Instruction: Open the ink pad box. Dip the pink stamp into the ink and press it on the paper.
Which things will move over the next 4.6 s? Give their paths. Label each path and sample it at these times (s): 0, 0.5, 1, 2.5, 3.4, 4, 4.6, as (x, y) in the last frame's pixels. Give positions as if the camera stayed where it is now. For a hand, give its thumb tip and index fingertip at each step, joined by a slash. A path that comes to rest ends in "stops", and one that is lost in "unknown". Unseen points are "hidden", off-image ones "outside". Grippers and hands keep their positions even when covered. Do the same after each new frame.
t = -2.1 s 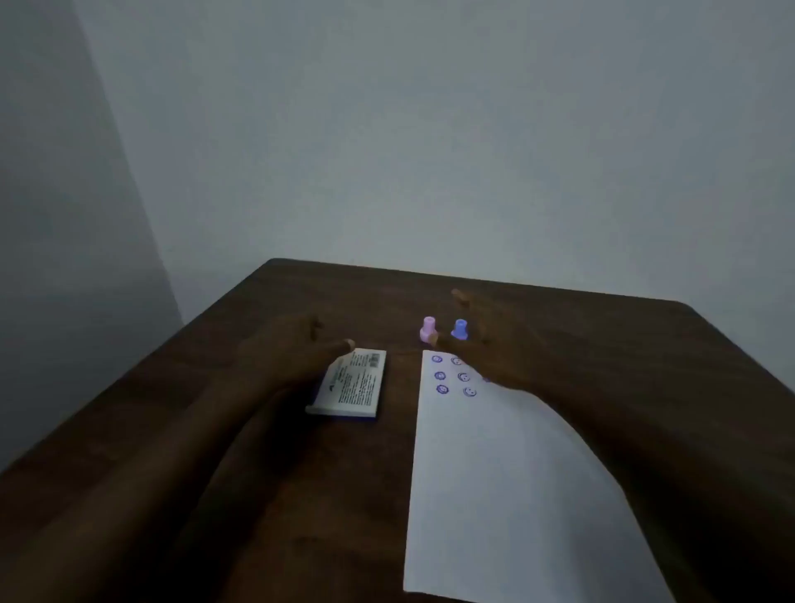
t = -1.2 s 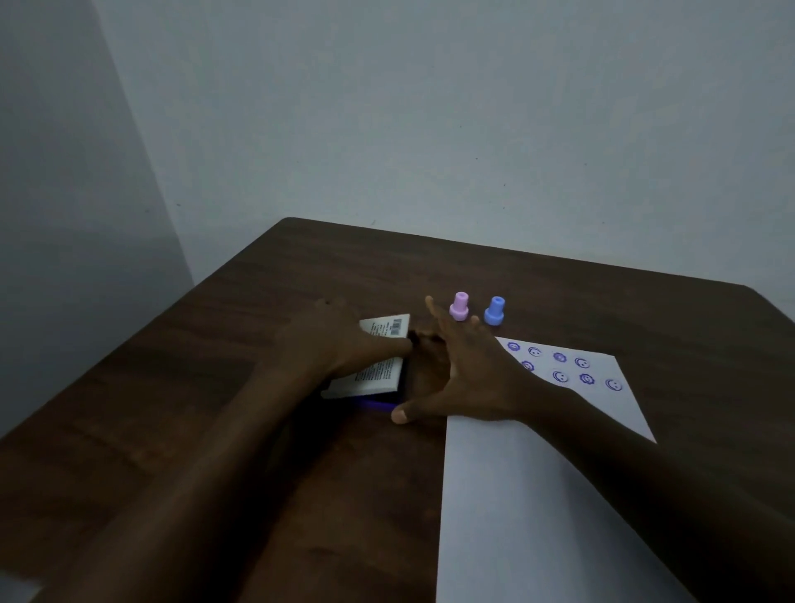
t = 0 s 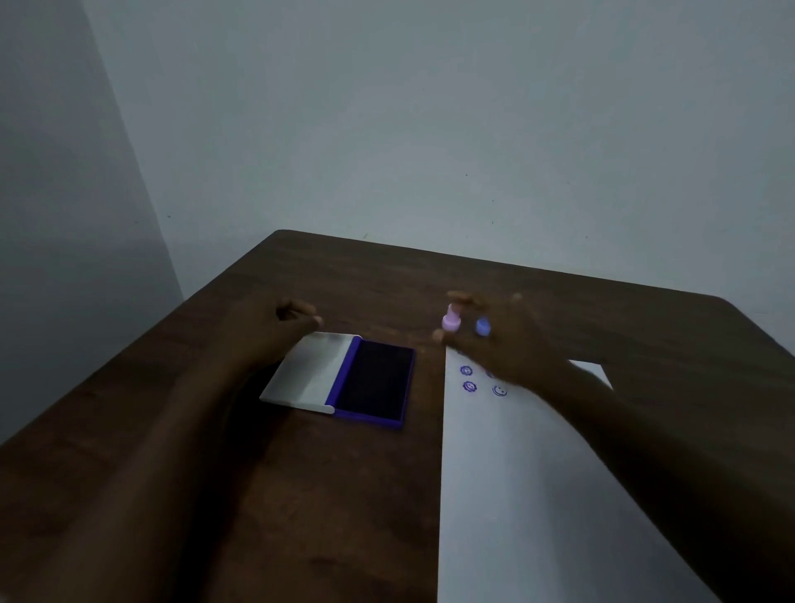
pink stamp: (451, 318) (450, 317) (382, 300) (381, 361) (378, 363) (492, 285) (532, 380)
pink stamp cap: (451, 327) (448, 327) (374, 302) (322, 288) (323, 292) (332, 293) (349, 303)
left hand: (319, 316)/(316, 317) (346, 312)/(345, 311) (371, 315)/(373, 295) (320, 274)/(326, 277) (320, 277)/(324, 279) (330, 282)/(335, 283) (347, 295)/(352, 294)
right hand: (435, 327)/(447, 300) (444, 309)/(456, 318) (394, 291)/(386, 292) (380, 361)/(374, 343) (379, 362)/(374, 344) (501, 283)/(493, 274) (526, 380)/(524, 361)

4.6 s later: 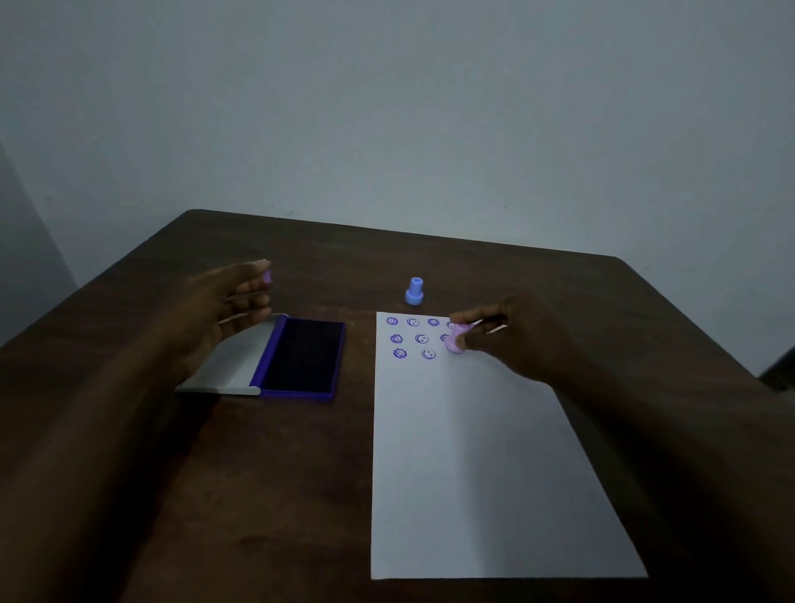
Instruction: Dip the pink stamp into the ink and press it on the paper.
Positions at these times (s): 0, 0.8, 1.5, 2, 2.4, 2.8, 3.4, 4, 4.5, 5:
pink stamp: (457, 338) (457, 349) (457, 348) (458, 349) (455, 348) (472, 315) (477, 281) (356, 280) (358, 289) (359, 287)
pink stamp cap: (267, 276) (268, 279) (274, 282) (276, 282) (275, 284) (273, 280) (289, 276) (333, 284) (341, 289) (342, 287)
left hand: (264, 268)/(273, 268) (267, 268)/(273, 271) (273, 272)/(280, 274) (275, 272)/(282, 274) (275, 274)/(280, 276) (271, 269)/(277, 271) (285, 274)/(297, 266) (327, 306)/(337, 272) (335, 306)/(342, 277) (337, 301)/(343, 270)
right hand: (452, 340)/(451, 322) (453, 352)/(451, 336) (451, 354)/(449, 336) (453, 351)/(450, 334) (453, 351)/(449, 334) (469, 320)/(469, 301) (487, 280)/(479, 270) (371, 281)/(362, 263) (369, 296)/(363, 277) (366, 295)/(360, 275)

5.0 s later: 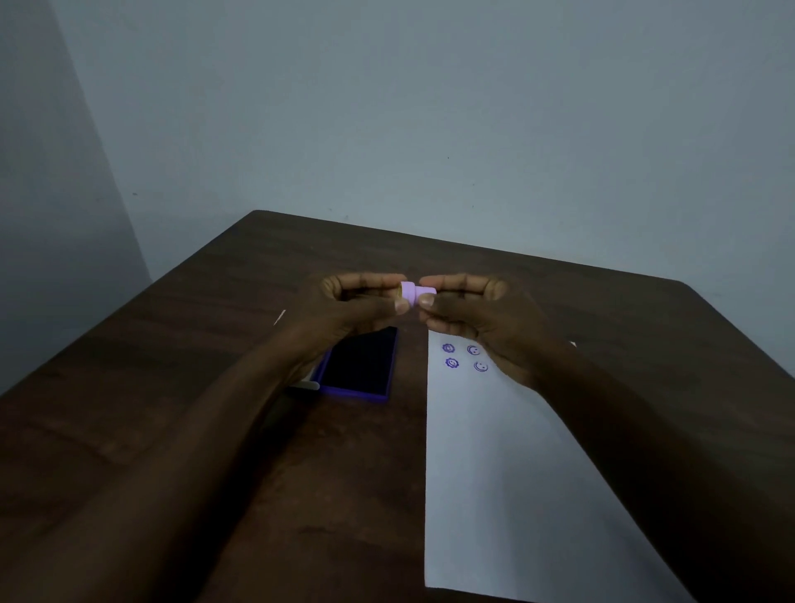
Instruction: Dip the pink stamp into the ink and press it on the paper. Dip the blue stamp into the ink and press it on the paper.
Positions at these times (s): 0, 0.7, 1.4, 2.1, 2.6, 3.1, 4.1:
blue stamp: (467, 303) (467, 303) (467, 303) (466, 302) (471, 246) (395, 273) (377, 323)
pink stamp cap: (405, 293) (430, 302) (432, 309) stops
blue stamp cap: (465, 312) (465, 312) (465, 312) (464, 312) (465, 250) (385, 274) (299, 233)
left hand: (401, 307)/(405, 278) (354, 287)/(355, 280) (357, 288)/(358, 282) (360, 291)/(363, 285) (368, 284)/(369, 273) (388, 290)/(385, 259) (292, 232)/(312, 230)
right hand: (427, 303)/(420, 283) (426, 296)/(433, 285) (444, 284)/(445, 267) (464, 303)/(468, 294) (479, 240)/(474, 242) (406, 271)/(397, 272) (371, 324)/(372, 310)

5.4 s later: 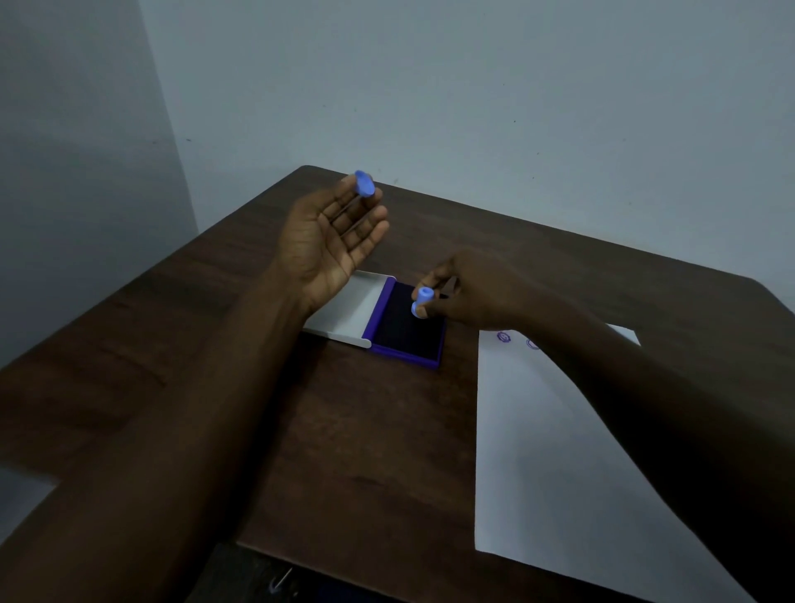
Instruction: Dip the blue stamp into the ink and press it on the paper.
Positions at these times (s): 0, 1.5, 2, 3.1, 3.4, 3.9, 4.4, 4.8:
blue stamp: (422, 301) (601, 348) (596, 351) (595, 348) (595, 352) (594, 351) (663, 287) (536, 238)
blue stamp cap: (364, 184) (391, 198) (393, 198) (393, 194) (394, 195) (394, 197) (395, 201) (422, 219)
left hand: (355, 186)/(375, 187) (380, 196)/(400, 192) (381, 195)/(401, 190) (384, 191)/(402, 188) (384, 191)/(403, 190) (383, 193)/(402, 191) (386, 201)/(408, 196) (417, 228)/(425, 203)
right hand: (417, 308)/(414, 297) (594, 350)/(595, 328) (590, 351)/(592, 332) (581, 353)/(588, 346) (581, 353)/(585, 344) (585, 358)/(588, 346) (675, 289)/(657, 285) (547, 242)/(535, 232)

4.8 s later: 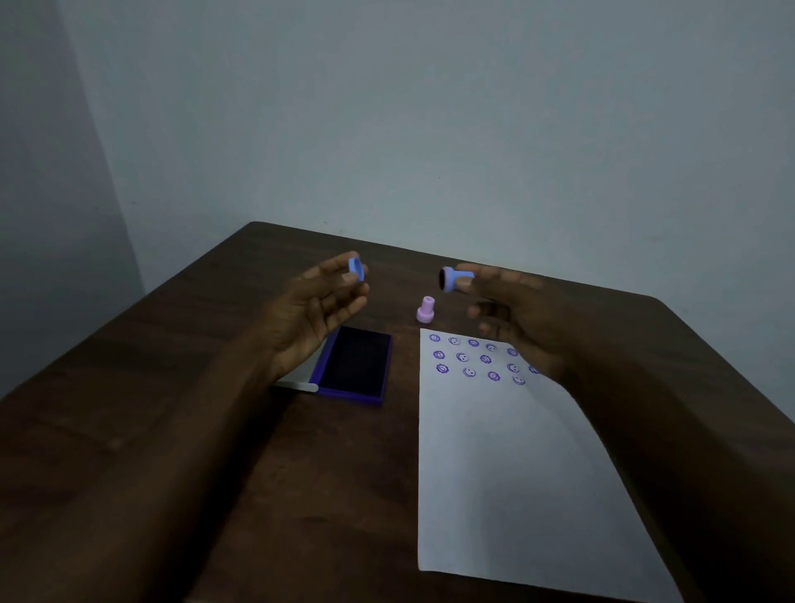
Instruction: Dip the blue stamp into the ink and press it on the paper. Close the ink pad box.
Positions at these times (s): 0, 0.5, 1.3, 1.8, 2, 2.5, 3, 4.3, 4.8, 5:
blue stamp: (455, 279) (406, 282) (404, 286) (455, 261) (461, 286) (452, 306) (459, 312) stops
blue stamp cap: (356, 270) (390, 283) (389, 286) (448, 264) (455, 293) (450, 315) (457, 322) stops
left hand: (352, 278)/(358, 255) (385, 303)/(390, 271) (388, 303)/(391, 273) (354, 277)/(354, 262) (353, 284)/(356, 274) (346, 286)/(348, 279) (346, 287)/(348, 279) (291, 315)/(281, 316) (286, 307)/(259, 310) (309, 287)/(305, 287)
right hand: (463, 281)/(454, 273) (408, 289)/(405, 275) (405, 290)/(402, 280) (459, 254)/(457, 248) (460, 284)/(462, 270) (454, 308)/(456, 297) (461, 314)/(460, 304) (368, 399)/(381, 312) stops

